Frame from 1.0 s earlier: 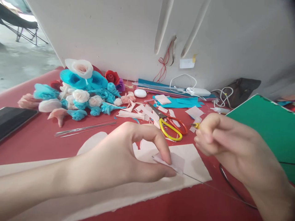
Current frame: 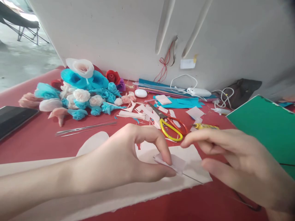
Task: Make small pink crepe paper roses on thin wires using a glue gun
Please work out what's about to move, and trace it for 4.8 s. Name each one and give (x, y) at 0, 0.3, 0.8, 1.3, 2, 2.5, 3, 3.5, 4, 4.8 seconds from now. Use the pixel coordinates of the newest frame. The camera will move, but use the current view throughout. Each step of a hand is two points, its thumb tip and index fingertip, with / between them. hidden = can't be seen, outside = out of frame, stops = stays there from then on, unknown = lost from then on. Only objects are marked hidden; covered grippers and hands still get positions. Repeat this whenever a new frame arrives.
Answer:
pink crepe paper bud on thin wire: (175, 164) (172, 160) (167, 152) (163, 147) (162, 144) (163, 135) (163, 136) (164, 140) stops
left hand: (173, 171)/(166, 166) (172, 166)/(164, 163) (163, 155)/(160, 154) (164, 149)/(157, 151) (160, 146)/(158, 148) (165, 141)/(161, 98) (172, 149)/(171, 151) (170, 152)/(179, 162) (172, 151)/(178, 159) (172, 151)/(177, 160)
right hand: (191, 161)/(184, 149) (204, 133)/(207, 151) (177, 153)/(172, 146) (203, 113)/(205, 129) (176, 154)/(180, 157) (176, 151)/(174, 161) (176, 157)/(174, 163) (175, 160)/(175, 171) (173, 161)/(171, 171) (173, 161)/(164, 171)

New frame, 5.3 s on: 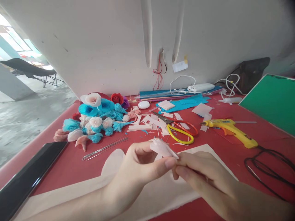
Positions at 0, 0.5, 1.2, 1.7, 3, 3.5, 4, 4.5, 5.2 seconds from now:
pink crepe paper bud on thin wire: (164, 149) (163, 152) (163, 153) (166, 163) (170, 168) (167, 159) (162, 151) (151, 134) (146, 127)
left hand: (175, 159)/(177, 168) (176, 163)/(179, 169) (178, 165)/(176, 170) (182, 174)/(184, 172) (181, 179)/(185, 170) (176, 164)/(177, 161) (167, 154)/(170, 156) (158, 135)/(158, 137) (154, 125)/(151, 128)
right hand: (179, 169)/(175, 181) (176, 169)/(178, 190) (180, 161)/(192, 189) (176, 171)/(182, 189) (182, 172)/(206, 192) (178, 162)/(198, 181) (177, 155)/(196, 172) (199, 135)/(221, 144) (193, 130)/(208, 127)

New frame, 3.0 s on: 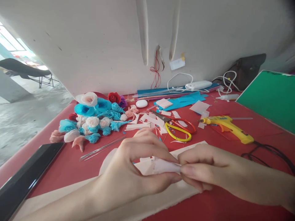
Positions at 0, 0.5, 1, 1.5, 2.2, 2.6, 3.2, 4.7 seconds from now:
pink crepe paper bud on thin wire: (166, 166) (163, 157) (159, 149) (147, 133) (142, 126) (143, 127) (141, 123) (141, 123)
left hand: (177, 176)/(181, 168) (173, 162)/(174, 159) (164, 153)/(166, 154) (155, 134)/(154, 135) (151, 124)/(148, 127) (152, 125)/(149, 128) (147, 122)/(146, 125) (148, 122)/(147, 125)
right hand: (177, 170)/(202, 189) (174, 160)/(194, 178) (174, 153)/(193, 169) (195, 132)/(217, 140) (190, 128)/(204, 124) (190, 111)/(189, 119) (190, 116)/(185, 117) (190, 128)/(186, 114)

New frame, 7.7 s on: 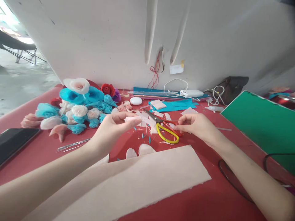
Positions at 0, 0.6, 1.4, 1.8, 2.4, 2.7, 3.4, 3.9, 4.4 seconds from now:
pink crepe paper bud on thin wire: (133, 119) (133, 119) (135, 124) (142, 137) (145, 142) stops
left hand: (141, 118)/(139, 124) (141, 118)/(139, 124) (145, 122)/(143, 128) (151, 137)/(147, 143) (153, 144)/(149, 148) stops
right hand: (173, 127)/(180, 127) (173, 122)/(177, 127) (172, 125)/(175, 127) (172, 124)/(172, 128) (170, 130)/(173, 130) (170, 128)/(178, 131) (171, 129)/(175, 128) (177, 120)/(176, 124) (178, 122)/(183, 121)

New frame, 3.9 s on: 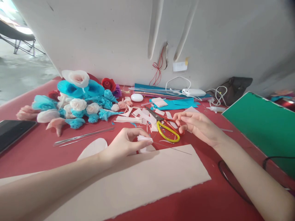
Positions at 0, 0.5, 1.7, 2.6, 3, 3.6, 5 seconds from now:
pink crepe paper bud on thin wire: (146, 139) (145, 139) (145, 139) (147, 143) (150, 145) (151, 146) (201, 97)
left hand: (154, 141)/(149, 146) (154, 141)/(149, 146) (154, 141)/(149, 146) (153, 144)/(153, 146) (156, 147)/(157, 147) (156, 149)/(158, 148) unknown
right hand: (180, 118)/(178, 123) (181, 120)/(185, 120) (178, 119)/(180, 115) (167, 140)/(162, 139) (161, 150)/(159, 151) (164, 148)/(163, 157) (197, 103)/(197, 107)

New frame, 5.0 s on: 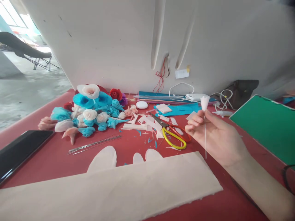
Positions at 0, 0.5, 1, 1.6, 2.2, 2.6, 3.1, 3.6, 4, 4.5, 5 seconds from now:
pink crepe paper bud on thin wire: (205, 104) (211, 103) (212, 102) (206, 106) (206, 109) (209, 103) (208, 102) (204, 103) (190, 111) (176, 135) (172, 155)
right hand: (202, 110)/(202, 114) (208, 108)/(208, 112) (210, 109)/(209, 113) (204, 113)/(201, 126) (204, 118)/(196, 122) (208, 111)/(203, 117) (208, 106)/(209, 109) (204, 108)/(204, 112) (192, 117)/(189, 126) (182, 140)/(178, 145) (182, 157)/(175, 163)

